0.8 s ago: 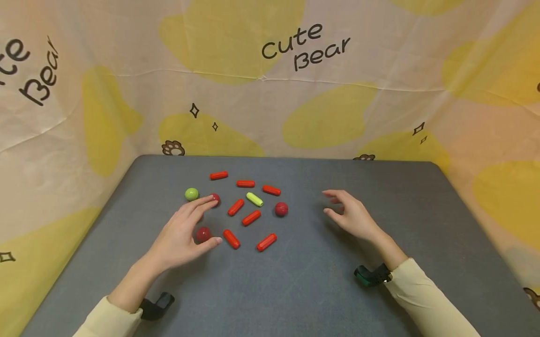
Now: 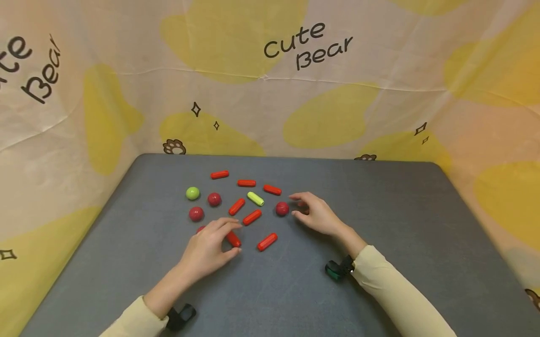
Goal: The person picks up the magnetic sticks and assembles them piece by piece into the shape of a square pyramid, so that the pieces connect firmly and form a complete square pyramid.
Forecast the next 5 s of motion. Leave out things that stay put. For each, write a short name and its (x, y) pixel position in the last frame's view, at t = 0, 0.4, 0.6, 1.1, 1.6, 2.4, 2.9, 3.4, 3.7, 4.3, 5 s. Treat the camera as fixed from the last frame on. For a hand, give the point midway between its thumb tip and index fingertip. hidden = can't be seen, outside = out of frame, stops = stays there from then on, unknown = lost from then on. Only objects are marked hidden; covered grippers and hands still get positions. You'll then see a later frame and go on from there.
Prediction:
red magnetic ball: (282, 209) (282, 209) (282, 208) (284, 210) (288, 206) (305, 208) (315, 215) (316, 219) (313, 219) stops
red magnetic stick: (233, 239) (233, 239) (233, 239) (234, 241) (237, 244) (240, 244) (254, 234) (273, 222) (284, 219) (289, 218) (293, 218)
left hand: (237, 240) (236, 242) (236, 242) (234, 242) (235, 248) (240, 246) (256, 235) (275, 222) (285, 220) (291, 220) (292, 219)
right hand: (289, 205) (280, 206) (277, 208) (277, 209) (282, 206) (299, 207) (309, 215) (310, 220) (307, 219) stops

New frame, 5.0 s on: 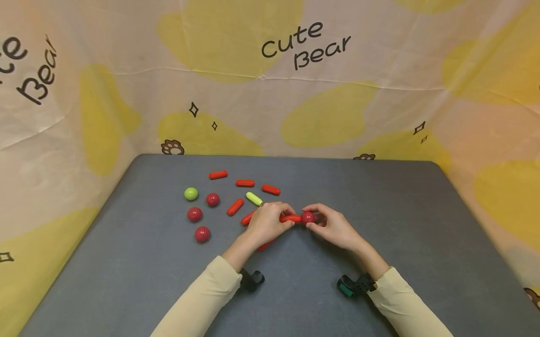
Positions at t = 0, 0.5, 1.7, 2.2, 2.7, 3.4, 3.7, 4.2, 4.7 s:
red magnetic ball: (202, 234) (202, 234) (202, 234) (203, 234) (203, 234) (235, 222) (256, 218) (272, 216) (276, 220)
left hand: (290, 220) (272, 219) (198, 230) (202, 235) (203, 235) (236, 223) (255, 219) (272, 216) (274, 221)

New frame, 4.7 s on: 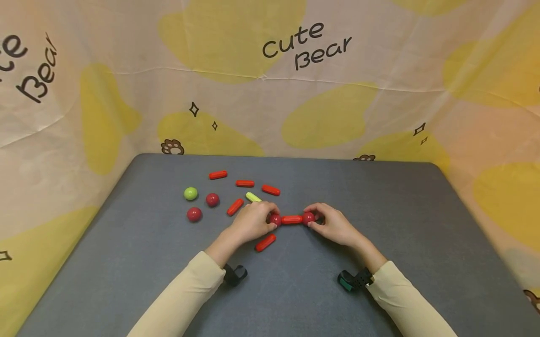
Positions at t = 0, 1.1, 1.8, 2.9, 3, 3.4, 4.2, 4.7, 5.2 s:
red magnetic ball: (309, 218) (309, 248) (312, 252) (315, 256) (316, 256) (317, 256) (317, 257) (313, 257) (311, 257)
red magnetic stick: (292, 220) (297, 231) (303, 234) (310, 236) (311, 236) (312, 237) (312, 238) (308, 238) (307, 237)
red magnetic ball: (276, 220) (286, 217) (297, 218) (306, 220) stops
red magnetic stick: (266, 242) (266, 242) (266, 242) (266, 242) (267, 242) (268, 241) (276, 230) (285, 223) (288, 222)
left hand: (274, 221) (285, 217) (289, 217) (265, 244) (265, 245) (264, 244) (273, 229) (282, 223) (284, 222)
right hand: (303, 218) (297, 232) (298, 232) (307, 235) (308, 235) (308, 236) (308, 236) (304, 237) (303, 236)

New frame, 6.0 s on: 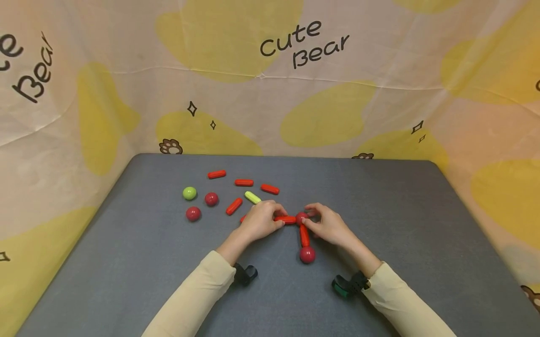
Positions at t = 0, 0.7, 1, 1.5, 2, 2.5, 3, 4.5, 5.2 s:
red magnetic ball: (193, 213) (193, 213) (193, 213) (194, 213) (194, 213) (193, 214) (210, 215) (267, 224) (274, 217)
left hand: (282, 220) (271, 216) (248, 211) (203, 205) (192, 209) (191, 211) (209, 213) (267, 223) (273, 215)

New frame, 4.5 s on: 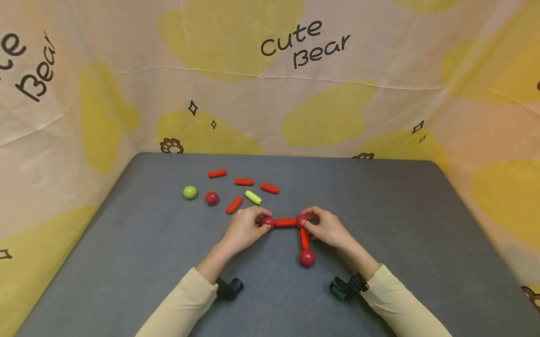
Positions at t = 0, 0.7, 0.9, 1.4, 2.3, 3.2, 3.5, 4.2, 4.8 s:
red magnetic ball: (307, 258) (304, 258) (302, 259) (287, 255) (269, 242) (267, 246) stops
red magnetic stick: (305, 239) (306, 239) (306, 240) (299, 242) (287, 243) stops
red magnetic ball: (302, 221) (307, 221) (308, 221) (312, 224) (305, 243) stops
red magnetic stick: (285, 223) (291, 220) (291, 220) (296, 218) (301, 223) stops
red magnetic ball: (267, 223) (275, 216) (275, 215) (285, 207) (299, 209) stops
left hand: (267, 222) (273, 215) (273, 214) (279, 241) (269, 243) (266, 245) (254, 223) (250, 213) (251, 215)
right hand: (298, 221) (297, 219) (298, 220) (301, 225) (300, 234) stops

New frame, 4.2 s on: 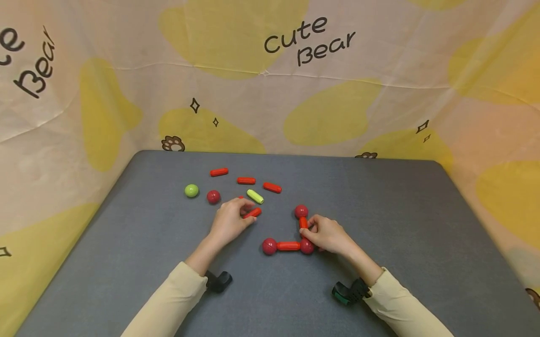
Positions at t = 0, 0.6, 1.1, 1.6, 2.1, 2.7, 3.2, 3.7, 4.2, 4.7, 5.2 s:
red magnetic stick: (252, 214) (254, 215) (265, 210) (279, 211) (286, 212) stops
left hand: (252, 213) (253, 214) (265, 209) (279, 209) (284, 210) (284, 210) (284, 210) (283, 209) (257, 194) (219, 183) (214, 188)
right hand: (301, 231) (301, 232) (301, 232) (301, 232) (301, 232) (302, 224) (297, 209) stops

